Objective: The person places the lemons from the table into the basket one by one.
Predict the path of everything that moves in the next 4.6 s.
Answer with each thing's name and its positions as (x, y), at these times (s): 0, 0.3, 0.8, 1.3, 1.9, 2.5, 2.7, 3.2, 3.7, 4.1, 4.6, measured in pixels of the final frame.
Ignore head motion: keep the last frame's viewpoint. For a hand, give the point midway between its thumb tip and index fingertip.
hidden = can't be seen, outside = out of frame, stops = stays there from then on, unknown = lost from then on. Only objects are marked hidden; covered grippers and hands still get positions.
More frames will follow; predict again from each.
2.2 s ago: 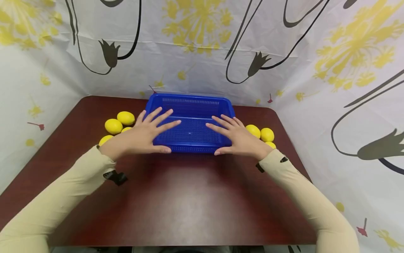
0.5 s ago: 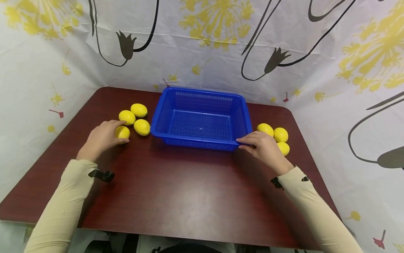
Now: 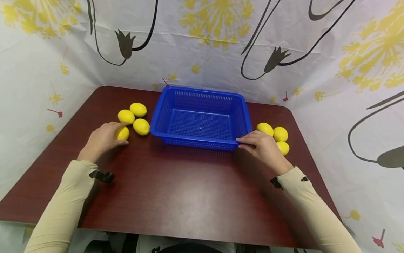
yellow lemon: (122, 134) (122, 133) (123, 132) (126, 123) (142, 104) (164, 95) (168, 94) (180, 91) (192, 90) (199, 91) (212, 91)
left hand: (131, 133) (131, 133) (131, 132) (133, 123) (152, 105) (173, 97) (177, 95) (189, 92) (201, 92) (208, 93) (220, 92)

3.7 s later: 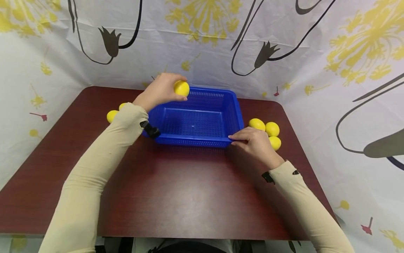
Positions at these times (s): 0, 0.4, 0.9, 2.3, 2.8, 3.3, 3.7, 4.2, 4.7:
yellow lemon: (181, 89) (188, 89) (201, 88) (220, 100) (220, 103) (221, 105) (221, 107) (221, 109) (221, 111)
left hand: (191, 90) (198, 90) (211, 89) (229, 100) (228, 103) (229, 105) (229, 108) (229, 110) (228, 112)

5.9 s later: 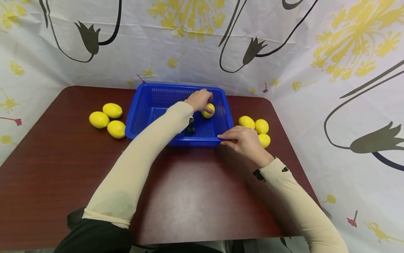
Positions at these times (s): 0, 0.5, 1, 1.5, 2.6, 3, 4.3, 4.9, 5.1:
left hand: (216, 106) (214, 96) (205, 89) (188, 81) (145, 85) (137, 89) (124, 120) (125, 126) (125, 127)

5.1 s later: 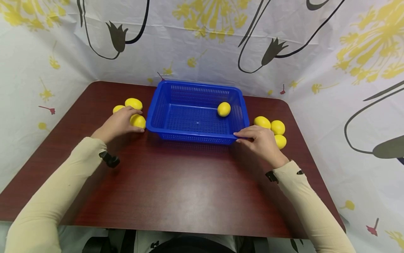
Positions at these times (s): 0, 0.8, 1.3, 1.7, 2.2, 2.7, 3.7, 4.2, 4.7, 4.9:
yellow lemon: (138, 122) (140, 123) (140, 124) (140, 123) (139, 118) (136, 107) (135, 93) (141, 90) (151, 86) (153, 85)
left hand: (146, 122) (146, 125) (147, 125) (146, 124) (145, 119) (142, 108) (143, 94) (149, 91) (158, 87) (161, 87)

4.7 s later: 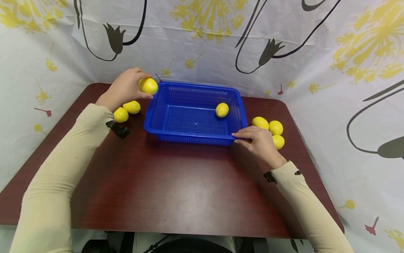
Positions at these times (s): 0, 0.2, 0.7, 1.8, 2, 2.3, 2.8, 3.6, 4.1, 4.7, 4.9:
yellow lemon: (148, 86) (150, 86) (157, 85) (176, 85) (179, 85) (186, 85) (192, 85) (202, 85) (208, 86) (210, 90) (211, 90)
left hand: (156, 88) (158, 87) (165, 87) (182, 87) (186, 87) (193, 87) (199, 87) (210, 87) (215, 88) (216, 92) (217, 92)

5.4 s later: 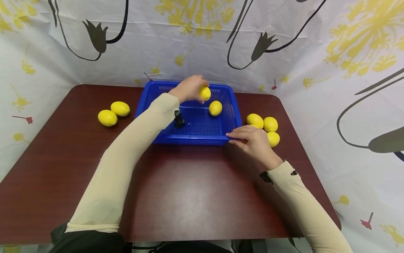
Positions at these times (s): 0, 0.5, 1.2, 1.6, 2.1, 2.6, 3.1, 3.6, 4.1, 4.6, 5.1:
yellow lemon: (205, 93) (205, 99) (205, 105) (205, 107) (204, 109) (204, 109) (204, 109) (200, 110) stops
left hand: (210, 95) (210, 102) (211, 107) (209, 109) (209, 110) (210, 111) (210, 111) (208, 109) (207, 99) (208, 92) (202, 90)

